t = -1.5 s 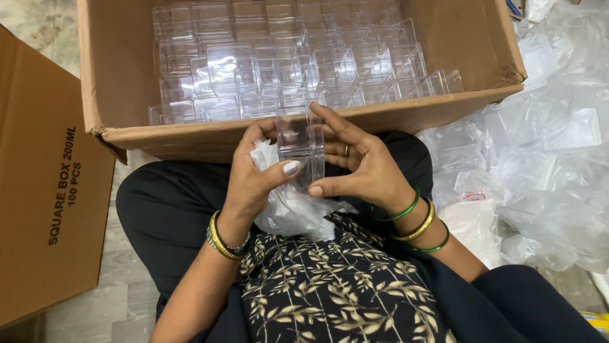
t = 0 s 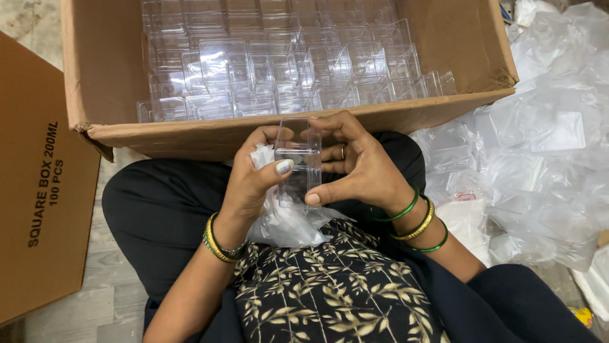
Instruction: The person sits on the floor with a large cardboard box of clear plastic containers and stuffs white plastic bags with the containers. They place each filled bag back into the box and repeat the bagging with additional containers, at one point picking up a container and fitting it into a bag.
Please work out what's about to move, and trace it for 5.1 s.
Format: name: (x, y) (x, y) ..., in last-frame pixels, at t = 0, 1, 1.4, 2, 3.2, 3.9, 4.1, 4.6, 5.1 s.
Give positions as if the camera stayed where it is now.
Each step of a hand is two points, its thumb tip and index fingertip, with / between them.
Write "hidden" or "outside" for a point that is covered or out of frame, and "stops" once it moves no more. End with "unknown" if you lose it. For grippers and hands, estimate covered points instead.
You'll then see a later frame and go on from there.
clear plastic container: (299, 160) (334, 30) (312, 58) hidden hidden hidden hidden hidden hidden
bunch of white plastic bags: (285, 214) (270, 195) (270, 180) (299, 199) (312, 195) (296, 139) (297, 138) (302, 136) (314, 163)
translucent plastic bag: hidden hidden hidden hidden (333, 161) (326, 41) (321, 50) (321, 61) (353, 110)
left hand: (286, 165)/(288, 134) (269, 151)/(260, 113) (237, 128)/(247, 107) (273, 143)/(265, 111) (294, 116)/(300, 130) (306, 66)/(302, 70) (309, 70)/(305, 72) (304, 20)/(302, 13) (323, 66)/(324, 55)
right hand: (313, 200)/(311, 124) (320, 65)/outside (304, 74)/(333, 28) (296, 179)/(294, 169) (351, 125)/(343, 138) (338, 60)/(336, 40) (342, 63)/(336, 59) (366, 39)/(364, 8) (394, 85)/(398, 53)

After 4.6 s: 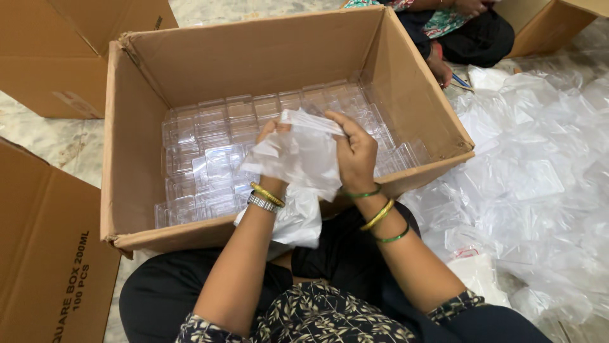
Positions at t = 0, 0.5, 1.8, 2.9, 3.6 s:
bunch of white plastic bags: (297, 217) (305, 246) (328, 252) (278, 261) (260, 218)
translucent plastic bag: (304, 154) (334, 194) hidden hidden hidden
translucent plastic bag: hidden hidden hidden (291, 219) (279, 156)
left hand: (287, 126)/(285, 120) (302, 164)/(302, 156) (320, 203)/(322, 185) (258, 191)/(263, 199) (251, 148)/(247, 142)
right hand: (337, 134)/(331, 114) (366, 168)/(363, 144) (525, 206)/(549, 208) (316, 185)/(316, 198) (272, 138)/(278, 132)

